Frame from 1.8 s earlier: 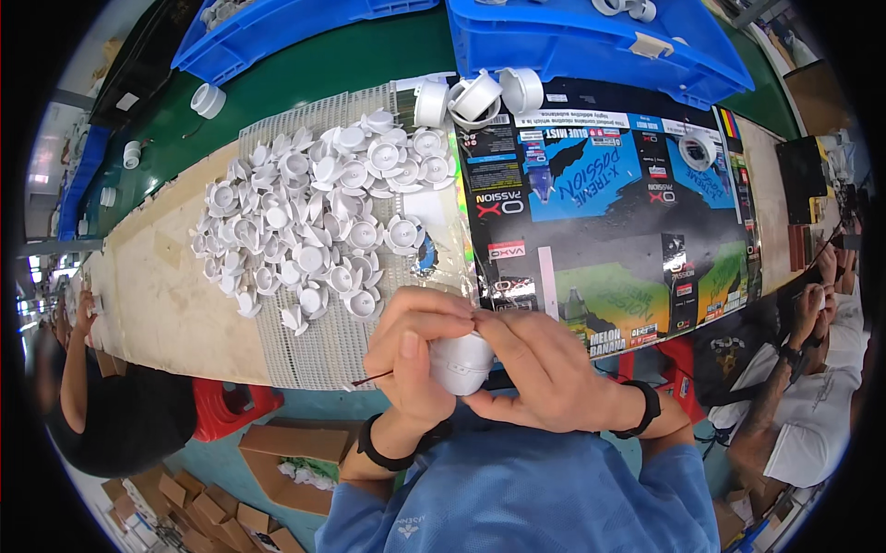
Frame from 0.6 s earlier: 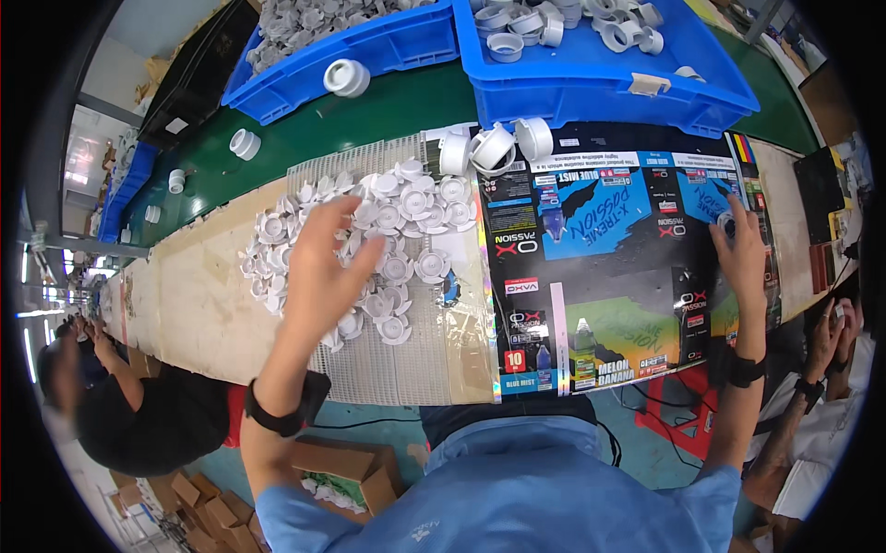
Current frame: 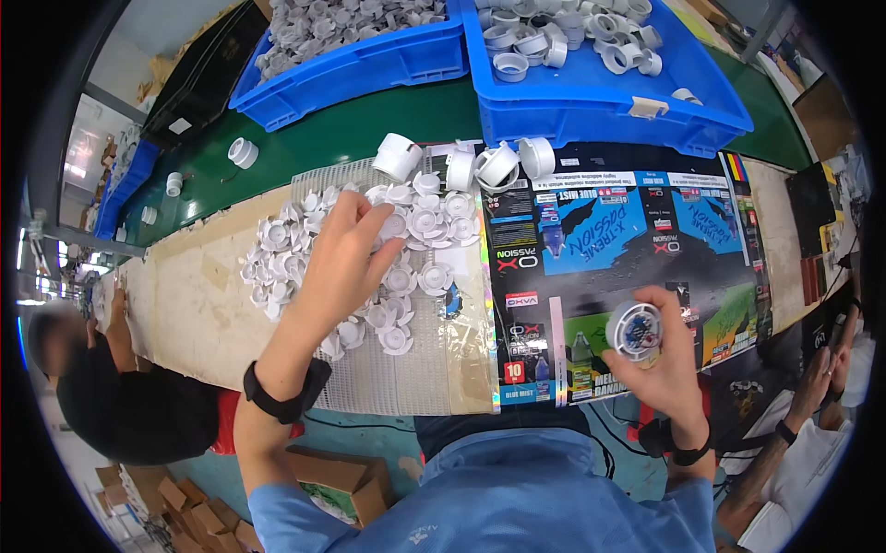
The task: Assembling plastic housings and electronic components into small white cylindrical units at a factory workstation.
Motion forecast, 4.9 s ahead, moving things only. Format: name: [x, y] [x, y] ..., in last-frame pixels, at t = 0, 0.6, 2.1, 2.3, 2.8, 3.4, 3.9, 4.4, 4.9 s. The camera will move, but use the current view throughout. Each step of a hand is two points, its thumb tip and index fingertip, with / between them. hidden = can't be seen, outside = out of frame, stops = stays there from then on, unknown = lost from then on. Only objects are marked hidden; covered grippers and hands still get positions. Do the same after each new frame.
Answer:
white motor housing with wires: [635, 330] [598, 364] [496, 379] [491, 367] [452, 360] [468, 358] [481, 374] [480, 381] [457, 335]
white plastic fan impeller: [386, 224] [371, 321] [473, 371] [466, 377] [453, 387] [486, 357] hidden hidden hidden
white plastic ring housing: [536, 158] [536, 158] [536, 158] [536, 158] [551, 180] [509, 351] [511, 368] [502, 378] [473, 313]
left hand: [393, 246]/[386, 210] [331, 297]/[397, 308] [482, 385]/[491, 309] [503, 401]/[514, 350] [429, 345]/[460, 341] [461, 334]/[487, 323] [481, 362]/[498, 333] [475, 369]/[494, 340] [430, 298]/[485, 303]
right hand: [609, 357]/[637, 298] [578, 396]/[599, 326] [502, 418]/[503, 345] [509, 370]/[503, 317] [561, 187]/[563, 209] [512, 390]/[522, 325] [514, 405]/[521, 334] [503, 423]/[511, 348] [518, 383]/[533, 322]

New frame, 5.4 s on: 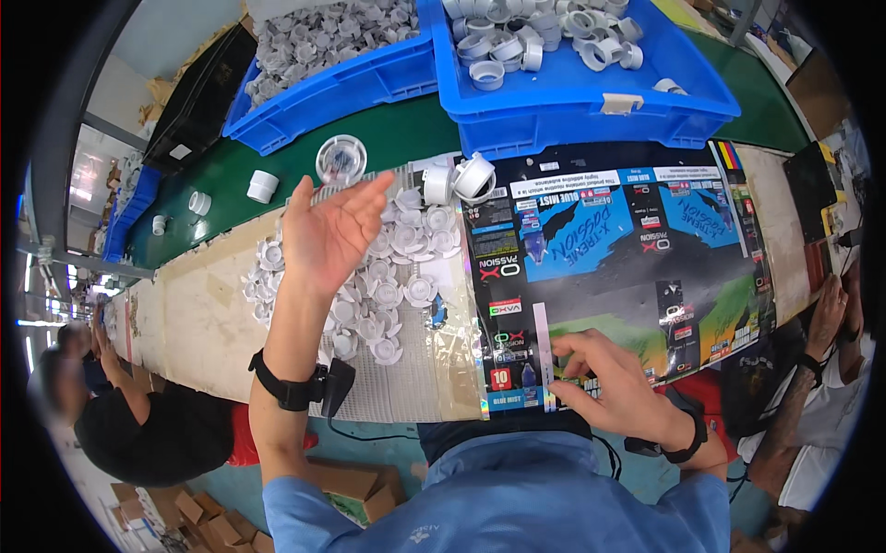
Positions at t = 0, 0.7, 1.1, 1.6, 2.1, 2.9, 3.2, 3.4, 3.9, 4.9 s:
white motor housing with wires: [341, 160] [283, 157] stops
white plastic ring housing: [341, 160] [283, 170] stops
bunch of white ring housings: hidden hidden [526, 11] outside [579, 73] [594, 80] [569, 72] [565, 68] [569, 81] [570, 89]
left hand: [312, 176]/[370, 171] [456, 382]/[461, 372] [437, 390]/[437, 381] [424, 386]/[422, 376] [423, 389]/[424, 381] [425, 384]/[425, 380] [427, 409]/[429, 399] [392, 415]/[407, 384] [533, 120]/[500, 92] [550, 128]/[522, 51]
right hand: [555, 389]/[560, 344] [595, 289]/[586, 223] outside outside [524, 52]/[549, 55] [560, 15]/[581, 19] [550, 33]/[561, 27] [608, 18]/[635, 11] [595, 62]/[609, 59] [594, 120]/[579, 97]

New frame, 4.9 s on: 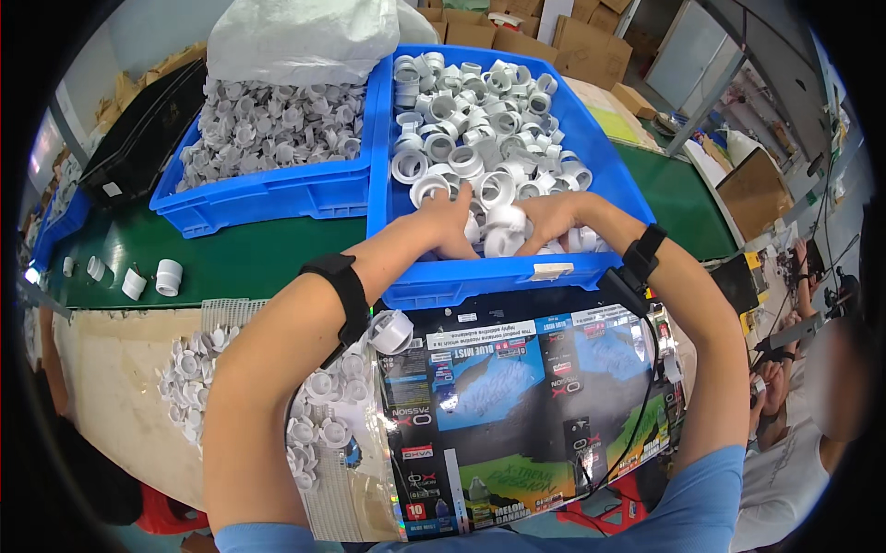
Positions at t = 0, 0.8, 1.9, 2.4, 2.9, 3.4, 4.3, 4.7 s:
bunch of white ring housings: [498, 224] [496, 214] [510, 170] [522, 274] [501, 319] [497, 343] stops
white motor housing with wires: hidden hidden hidden hidden [675, 379] [675, 379] [663, 354] [519, 522]
left hand: [472, 270]/[459, 179] [479, 264]/[464, 178] [499, 216]/[472, 126] [517, 370]/[471, 216] [492, 372]/[462, 288] [445, 350]/[449, 335] [353, 491]/[352, 469] [314, 470]/[305, 441]
right hand: [519, 268]/[506, 232] [490, 220]/[490, 209] [512, 163]/[502, 152] [535, 283]/[507, 243] [507, 335]/[510, 285] [530, 356]/[554, 304] [660, 362]/[671, 340] [520, 550]/[522, 486]

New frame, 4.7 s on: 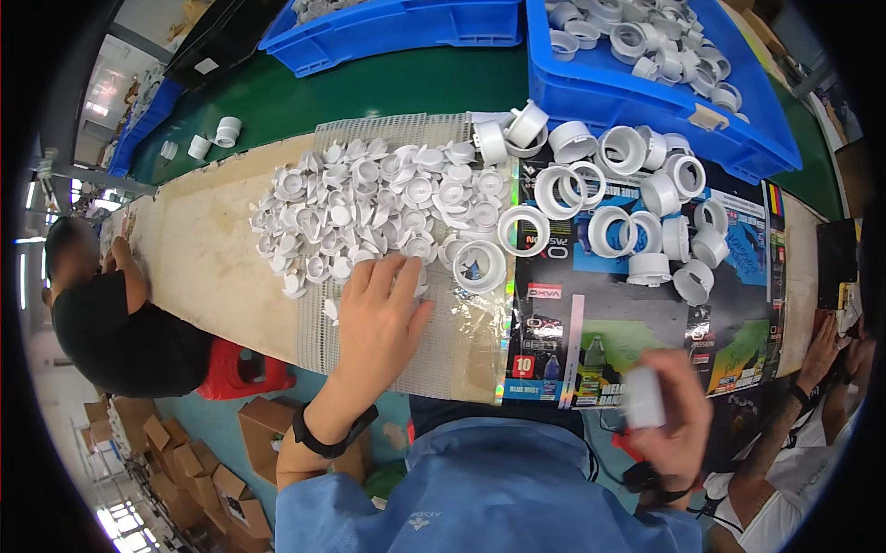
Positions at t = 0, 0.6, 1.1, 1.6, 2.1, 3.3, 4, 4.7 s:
white motor housing with wires: [642, 398] [517, 355] [477, 368] [464, 368] [469, 375] [442, 366] [457, 380] [468, 405]
white plastic fan impeller: hidden [410, 276] [436, 351] [445, 364] [447, 387] [464, 373] hidden hidden
white plastic ring housing: [479, 265] [479, 265] [479, 265] [479, 265] [479, 265] [482, 388] [489, 379] [493, 401]
left hand: [418, 302]/[417, 263] [420, 287]/[413, 262] [431, 313]/[450, 327] [425, 327]/[481, 304] [444, 403]/[457, 307] [435, 357]/[462, 339] [459, 372]/[472, 344] [470, 402]/[483, 368]
right hand: [631, 437]/[648, 356] [511, 386]/[525, 323] [472, 408]/[491, 326] [465, 411]/[478, 334] [472, 396]/[474, 332] [479, 417]/[506, 357] [496, 390]/[498, 351] [497, 416]/[503, 379]

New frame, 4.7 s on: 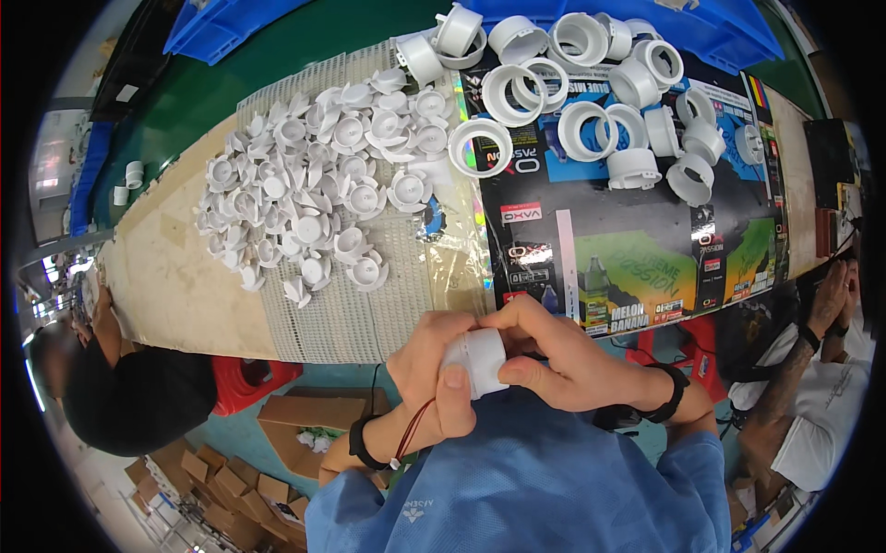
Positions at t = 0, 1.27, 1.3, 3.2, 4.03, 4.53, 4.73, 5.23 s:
white motor housing with wires: [460, 368] [456, 331] [458, 328] hidden hidden hidden hidden hidden
white plastic ring housing: [485, 361] [454, 356] [453, 353] hidden hidden hidden hidden hidden
left hand: [458, 367]/[467, 320] [369, 302]/[448, 308] [366, 297]/[446, 307] [667, 441]/[662, 409] [700, 433]/[706, 376] [718, 420]/[717, 366] [721, 414]/[719, 362] [725, 415]/[728, 361]
right hand: [495, 374]/[493, 328] [468, 363]/[475, 300] [467, 364]/[475, 300] unknown

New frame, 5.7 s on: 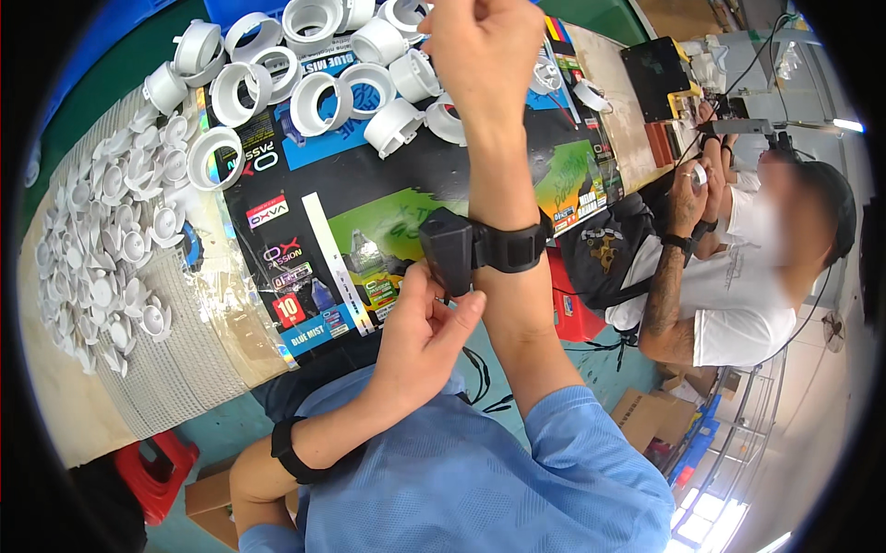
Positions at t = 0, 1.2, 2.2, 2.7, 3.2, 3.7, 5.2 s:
left hand: [484, 302]/[464, 268] [522, 287]/[505, 292] [522, 284]/[507, 293] [524, 281]/[509, 297] [508, 287]/[500, 292] [514, 283]/[505, 296] [428, 378]/[434, 339]
right hand: outside/[438, 9] [465, 19]/[447, 23] [473, 10]/[460, 11] [470, 10]/[457, 11] [476, 11]/[460, 14] [470, 14]/[450, 19] [320, 362]/[316, 383]

